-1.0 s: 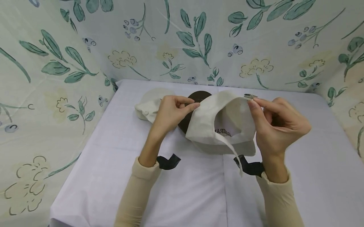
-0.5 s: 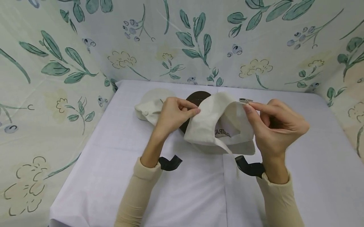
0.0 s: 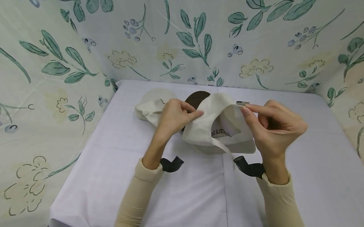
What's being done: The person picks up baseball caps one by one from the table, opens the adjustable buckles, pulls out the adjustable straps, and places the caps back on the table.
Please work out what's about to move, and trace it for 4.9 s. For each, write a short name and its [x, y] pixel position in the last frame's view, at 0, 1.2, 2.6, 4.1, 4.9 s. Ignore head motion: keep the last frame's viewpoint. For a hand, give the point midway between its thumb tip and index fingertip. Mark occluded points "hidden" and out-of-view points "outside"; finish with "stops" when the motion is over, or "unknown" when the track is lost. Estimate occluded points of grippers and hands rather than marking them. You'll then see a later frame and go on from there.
white baseball cap with dark lettering: [218, 123] [217, 125] [217, 126] [281, 80] [249, 111]
left hand: [202, 114] [206, 107] [206, 106] [271, 68] [246, 117]
right hand: [251, 107] [237, 106] [233, 111] [307, 67] [270, 120]

